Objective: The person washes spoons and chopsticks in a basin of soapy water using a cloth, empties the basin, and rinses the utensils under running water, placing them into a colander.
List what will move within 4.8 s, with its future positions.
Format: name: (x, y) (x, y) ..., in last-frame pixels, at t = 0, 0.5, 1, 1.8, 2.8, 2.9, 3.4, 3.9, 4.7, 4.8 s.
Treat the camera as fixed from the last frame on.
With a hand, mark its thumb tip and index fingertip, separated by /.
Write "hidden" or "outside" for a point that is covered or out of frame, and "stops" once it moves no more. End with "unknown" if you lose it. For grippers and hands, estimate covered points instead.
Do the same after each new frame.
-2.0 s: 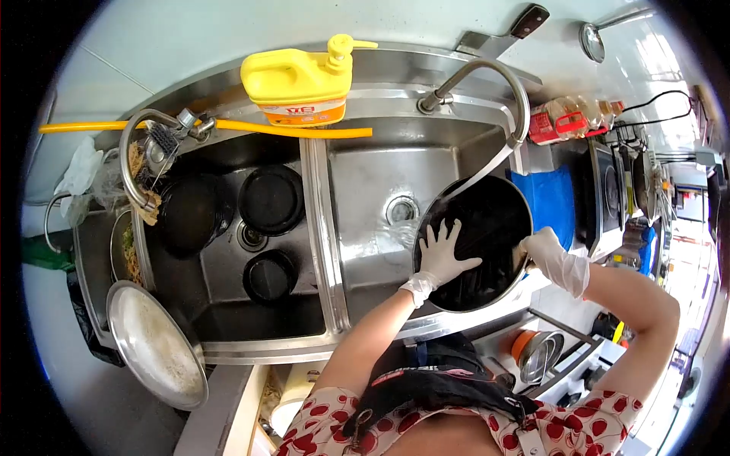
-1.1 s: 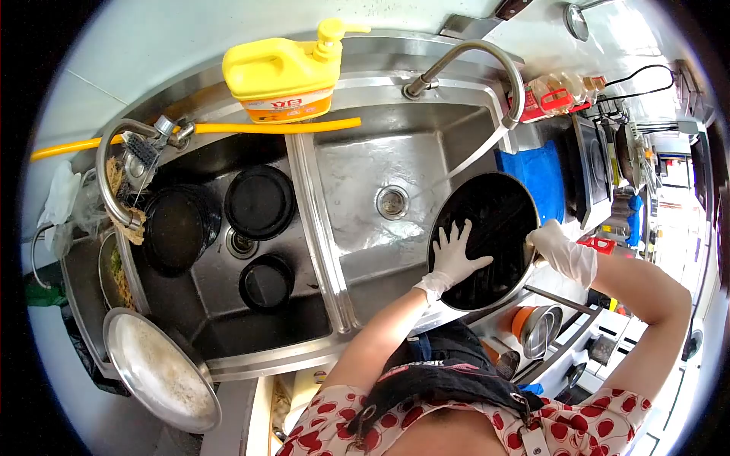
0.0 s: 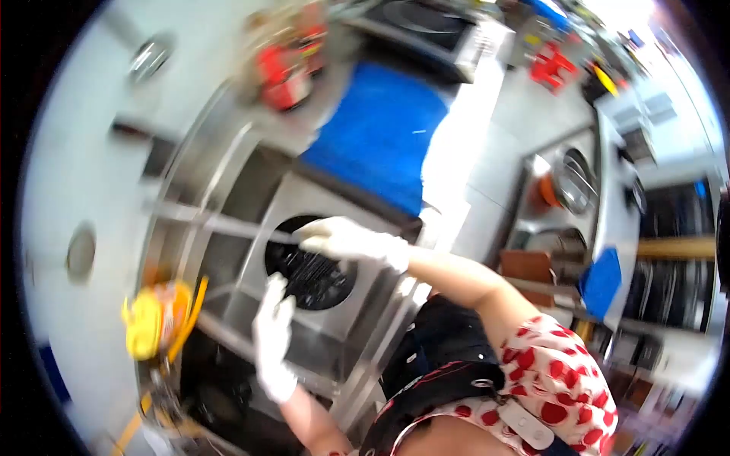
perforated steel colander: (576, 180) (576, 180) (571, 169) (572, 168) (519, 139) (503, 126) (398, 96) (392, 100) stops
rectangular wire mesh tray: hidden (609, 168) (580, 166) (580, 164) (559, 123) (548, 108) (415, 69) (406, 55) (418, 18) (418, 18)
left hand: (289, 300)/(277, 279) (436, 233)/(425, 228) (538, 162)/(530, 170) (525, 177)/(518, 184) (423, 287)/(419, 279) (423, 286)/(419, 278) (404, 266)/(403, 261) (403, 229)/(401, 226) (336, 293)/(305, 292) (328, 295)/(293, 282)
right hand: (308, 247)/(304, 238) (526, 158)/(520, 162) (563, 187)/(567, 189) (560, 182)/(557, 183) (541, 196)/(539, 198) (535, 182)/(532, 187) (456, 125)/(453, 129) (454, 53)/(450, 48) (430, 41)/(419, 39) (360, 129)/(353, 142)

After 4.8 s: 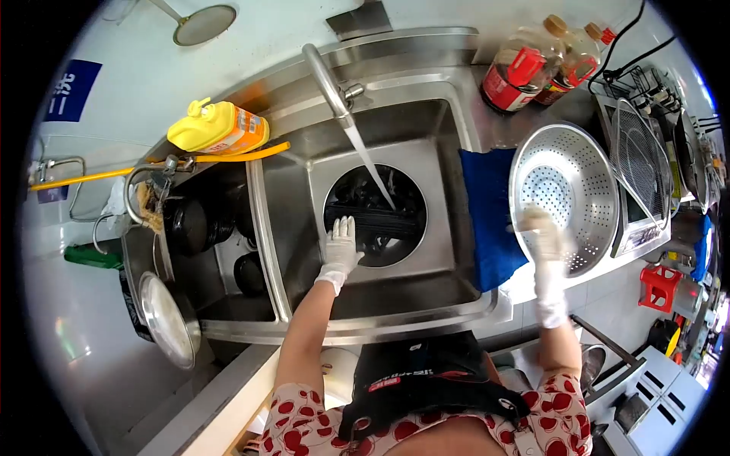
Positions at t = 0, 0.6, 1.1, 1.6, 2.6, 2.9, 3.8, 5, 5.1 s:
bunch of black chopsticks: (374, 223) (368, 229) (365, 238) (365, 244) (319, 243) (312, 235) (339, 227) (356, 234) (356, 234)
bunch of black spoons: (382, 188) (382, 188) (382, 188) (382, 188) (382, 188) (382, 188) (382, 188) (386, 221) (386, 220)
left hand: (361, 254)/(349, 217) (348, 228)/(347, 228) (349, 243)/(349, 236) (360, 261)/(358, 245) (329, 286)/(330, 282) (320, 282)/(321, 277) (351, 261)/(346, 263) (379, 234)/(358, 222) (380, 228)/(360, 216)
right hand: (537, 223)/(521, 220) (387, 228)/(382, 212) (381, 228)/(377, 219) (387, 242)/(381, 237) (385, 242)/(380, 235) (346, 239)/(349, 225) (375, 238)/(374, 223) (398, 218)/(405, 220) (404, 214)/(412, 217)

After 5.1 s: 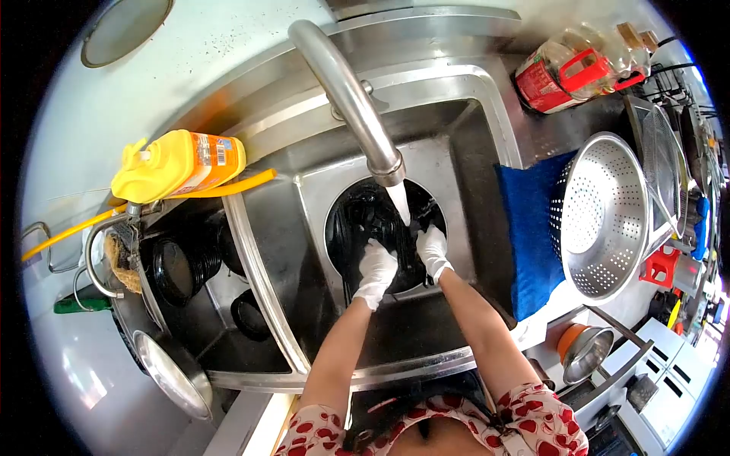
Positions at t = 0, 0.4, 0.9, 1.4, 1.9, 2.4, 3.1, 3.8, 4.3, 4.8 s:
bunch of black spoons: (403, 244) (403, 256) (402, 259) (417, 263) (407, 246) (372, 216) (359, 236) (428, 278) (440, 262) (437, 249)
left hand: (394, 251)/(369, 239) (404, 213)/(398, 204) (377, 206)/(374, 201) (398, 214)/(400, 215) (404, 212)/(401, 197) (375, 207)/(374, 207) (363, 221)/(363, 222) (400, 232)/(402, 237) (407, 226)/(412, 226) (419, 229)/(420, 226)
right hand: (419, 230)/(427, 231) (406, 226)/(405, 235) (397, 251)/(394, 259) (405, 233)/(396, 245) (391, 224)/(388, 227) (404, 238)/(419, 229) (430, 231)/(438, 218) (413, 254)/(410, 264) (410, 232)/(408, 253) (406, 248)/(400, 243)

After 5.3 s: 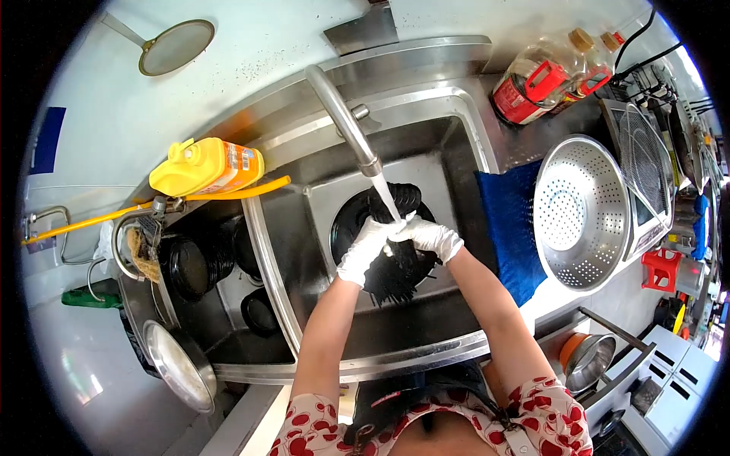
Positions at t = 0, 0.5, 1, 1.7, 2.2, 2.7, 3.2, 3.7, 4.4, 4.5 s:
bunch of black spoons: (398, 221) (411, 224) (399, 238) (404, 260) (384, 251) (531, 220) (559, 215) (554, 206) stops
left hand: (403, 223)/(406, 225) (411, 228)/(411, 224) (408, 242)/(409, 237) (405, 272)/(404, 264) (395, 252)/(394, 251) (560, 249)/(556, 245) (576, 215)/(563, 211) (559, 206)/(550, 206) (553, 199)/(540, 197) (551, 196)/(543, 198)
right hand: (391, 240)/(385, 242) (428, 235)/(429, 230) (368, 129)/(353, 109) (351, 98)/(354, 93) (397, 291)/(421, 248) (522, 281)/(553, 240) (570, 225)/(569, 222) (559, 226)/(558, 223) (568, 222)/(567, 220) (567, 223)/(567, 219)

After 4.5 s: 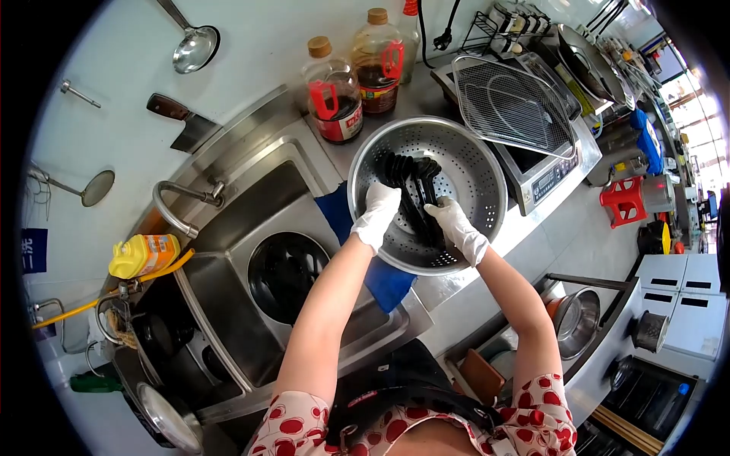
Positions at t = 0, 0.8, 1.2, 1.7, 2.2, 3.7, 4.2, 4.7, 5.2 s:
bunch of black spoons: (290, 272) (290, 272) (290, 272) (290, 272) (290, 272) (284, 263) (291, 268) (289, 263) (266, 254)
left hand: (399, 188)/(395, 194) (414, 184)/(407, 172) (422, 198)/(408, 178) (410, 189)/(394, 177) (266, 279)/(266, 279) (272, 254)/(276, 250) (273, 249)/(280, 250) (268, 255)/(277, 255) (273, 258)/(279, 253)
right hand: (424, 207)/(430, 203) (413, 212)/(405, 211) (416, 211)/(415, 212) (426, 209)/(430, 206) (292, 283)/(297, 269) (289, 260)/(299, 246) (291, 274)/(303, 261) (296, 270)/(301, 262) (272, 277)/(272, 275)

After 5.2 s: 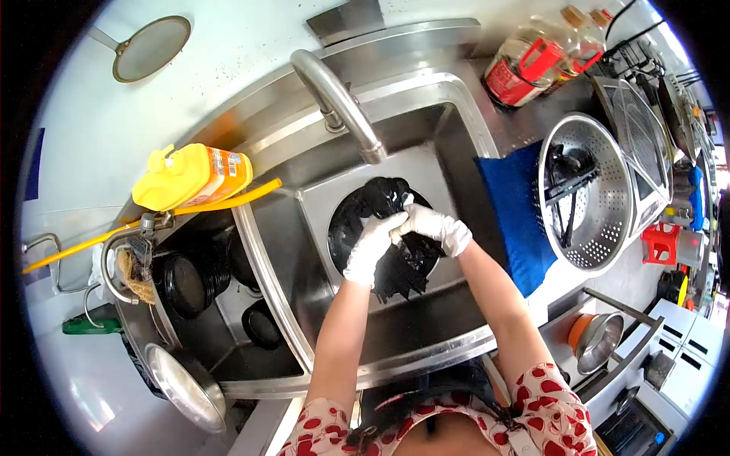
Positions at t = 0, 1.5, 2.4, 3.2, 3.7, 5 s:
bunch of black spoons: (389, 207) (580, 173) stops
left hand: (402, 215)/(408, 210) (560, 155)/(554, 150) (558, 160)/(551, 149) (560, 145)/(553, 139) (383, 235)/(377, 222) (371, 202)/(372, 207)
right hand: (397, 239)/(395, 236) (603, 209)/(606, 197) (588, 218)/(615, 187) (579, 243)/(578, 243) (410, 229)/(421, 225) (406, 203)/(405, 199)

